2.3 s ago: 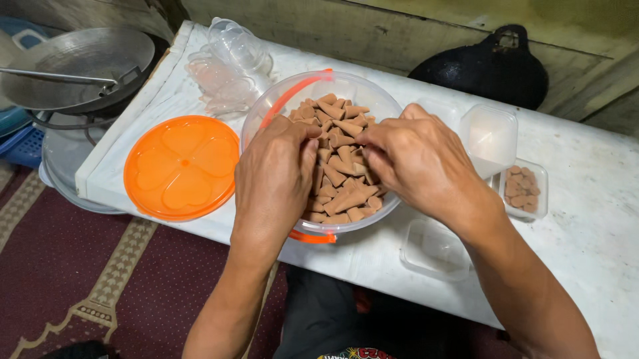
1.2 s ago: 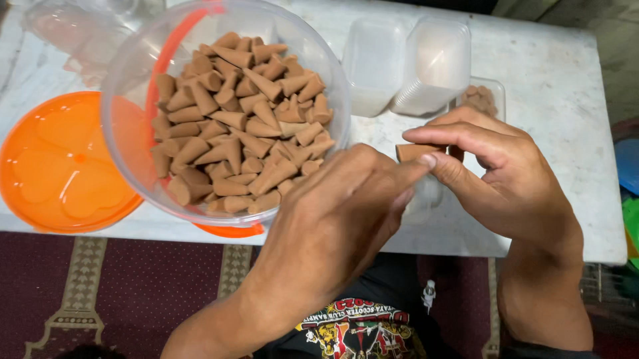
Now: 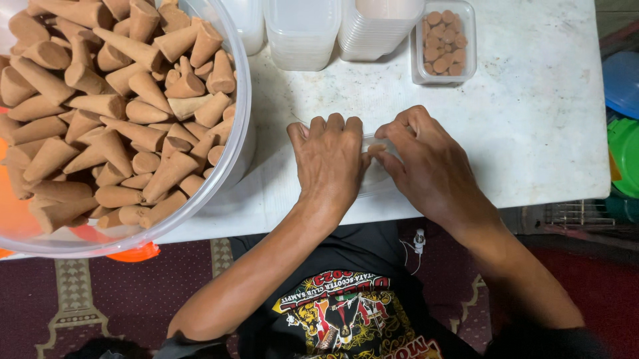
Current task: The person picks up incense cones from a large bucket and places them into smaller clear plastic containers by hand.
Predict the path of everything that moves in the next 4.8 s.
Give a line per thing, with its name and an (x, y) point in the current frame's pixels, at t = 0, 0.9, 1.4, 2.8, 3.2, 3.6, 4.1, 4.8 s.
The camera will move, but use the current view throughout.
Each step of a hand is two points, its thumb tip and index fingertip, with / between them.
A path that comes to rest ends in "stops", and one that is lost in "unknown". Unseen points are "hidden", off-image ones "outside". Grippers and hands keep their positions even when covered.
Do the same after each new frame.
small clear plastic container: (371, 165) (358, 160) stops
left hand: (374, 149)/(351, 143) (77, 147)/(94, 119) outside (389, 160)/(389, 155) (372, 160)/(375, 158) (368, 164)/(377, 148) (382, 191)/(380, 169) (60, 99)/(81, 92)
right hand: (379, 154)/(382, 137) (169, 144)/(149, 120) (78, 77)/(42, 58) (404, 161)/(399, 143) (407, 163)/(406, 140) (401, 162)/(400, 139) (415, 141)/(413, 124) (157, 81)/(158, 87)

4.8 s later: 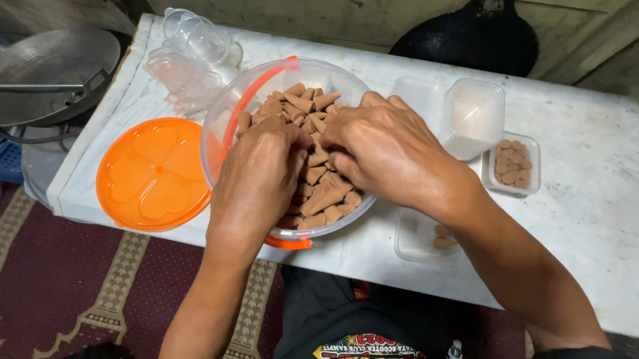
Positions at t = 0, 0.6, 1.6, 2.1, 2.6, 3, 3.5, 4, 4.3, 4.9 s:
brown incense cone: (444, 242) (444, 242) (444, 242) (444, 242) (444, 242) (444, 242) (444, 242) (444, 242) (444, 242) (468, 241)
left hand: (293, 149)/(301, 147) (290, 143)/(302, 123) (441, 247)/(460, 235) (424, 244)/(425, 253) (456, 254)/(441, 249) (448, 254)/(446, 235) (458, 243)/(452, 231) (421, 215)/(434, 209) (432, 214)/(440, 203) (430, 236)/(434, 228)
right hand: (341, 151)/(336, 154) (317, 132)/(330, 134) (474, 254)/(463, 244) (458, 248)/(469, 266) (478, 244)/(474, 230) (470, 250)/(469, 229) (471, 250)/(470, 230) (467, 249)/(467, 231) (469, 249)/(463, 233) (488, 245)/(488, 241)

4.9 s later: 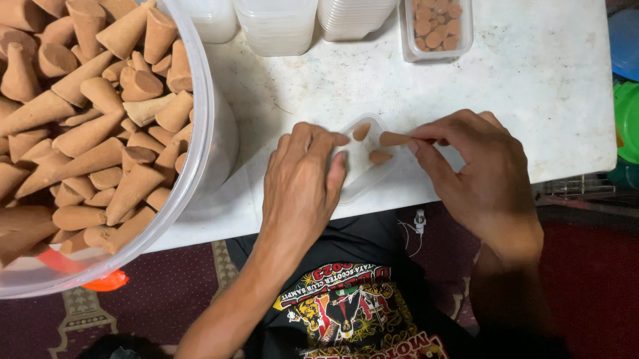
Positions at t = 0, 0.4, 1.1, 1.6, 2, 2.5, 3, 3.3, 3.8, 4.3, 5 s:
brown incense cone: (394, 139) (384, 147) (364, 153) (367, 152) (362, 142) hidden hidden hidden (368, 147) stops
left hand: (340, 156)/(343, 144) (341, 156)/(347, 125) (353, 143)/(358, 125) (356, 137)/(356, 124) (355, 132)/(358, 129) (352, 136)/(356, 126) (350, 135)/(357, 132) (356, 132)/(357, 124) (343, 150)/(342, 106) (350, 148)/(358, 116) (262, 278)/(271, 186)
right hand: (411, 145)/(411, 139) (398, 145)/(409, 144) (369, 153)/(371, 145) (378, 157)/(382, 144) (376, 148)/(373, 140) (377, 155)/(374, 106) (363, 141)/(371, 117) (363, 138)/(372, 116) (369, 149)/(388, 123) (363, 145)/(381, 116) (322, 110)/(321, 125)

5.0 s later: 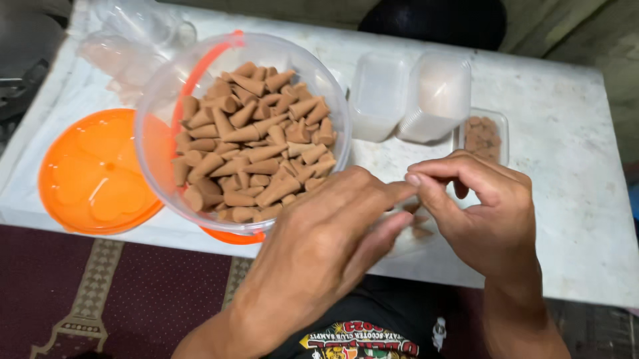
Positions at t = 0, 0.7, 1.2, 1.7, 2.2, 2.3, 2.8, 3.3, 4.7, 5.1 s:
brown incense cone: hidden hidden (392, 173) (418, 214) hidden hidden hidden hidden hidden hidden
left hand: (405, 222)/(415, 186) (235, 120)/(256, 103) (379, 188)/(372, 161) (417, 216)/(423, 207) (403, 211)/(411, 205) (402, 211)/(409, 204) (401, 209)/(410, 193) (400, 205)/(410, 196) (399, 226)/(418, 185) (417, 213)/(415, 178)
right hand: (416, 173)/(414, 180) (319, 129)/(320, 141) (393, 183)/(395, 171) (442, 219)/(447, 202) (433, 225)/(433, 205) (431, 223)/(434, 206) (420, 223)/(425, 193) (417, 223)/(419, 188) (439, 230)/(433, 211) (448, 212)/(435, 212)

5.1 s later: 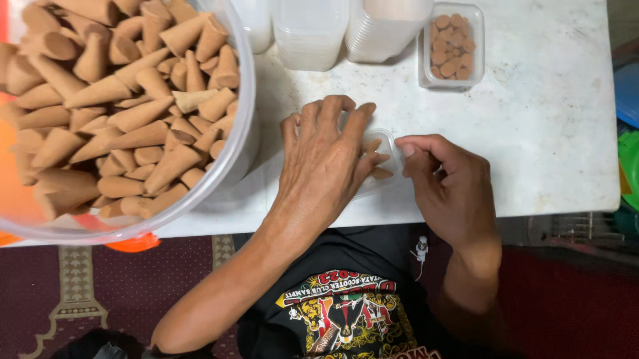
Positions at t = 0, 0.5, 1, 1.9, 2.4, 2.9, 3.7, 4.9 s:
left hand: (377, 154)/(369, 110) (373, 144)/(362, 146) (364, 145)/(368, 145) (353, 154)/(368, 122) (364, 167)/(380, 159) (25, 80)/(64, 74) (84, 94)/(85, 36) (113, 95)/(89, 107)
right hand: (413, 148)/(399, 149) (404, 148)/(403, 150) (397, 155)/(399, 145) (395, 157)/(396, 139) (390, 144)/(377, 133) (182, 97)/(180, 84) (189, 52)/(204, 57) (147, 104)/(146, 80)

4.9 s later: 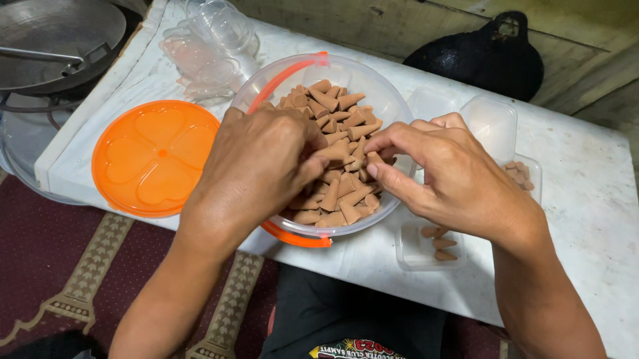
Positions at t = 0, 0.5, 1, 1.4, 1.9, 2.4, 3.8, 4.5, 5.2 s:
small clear plastic container: (430, 245) (430, 245) (430, 245) (430, 245) (430, 245) (427, 245) (425, 260) (423, 261) (420, 261)
brown incense cone: hidden hidden (374, 162) (433, 184) (460, 238) hidden hidden hidden hidden
left hand: (337, 157)/(311, 157) (322, 167)/(335, 151) (336, 175)/(338, 158) (418, 207)/(440, 184) (437, 234)/(454, 221) (414, 244)/(433, 221) (425, 261)/(424, 271) (425, 260)/(423, 270) (442, 261)/(446, 269)
right hand: (372, 170)/(369, 157) (364, 177)/(350, 163) (374, 169)/(374, 154) (429, 190)/(437, 183) (466, 241)/(468, 239) (434, 233)/(433, 239) (470, 266)/(470, 252) stops

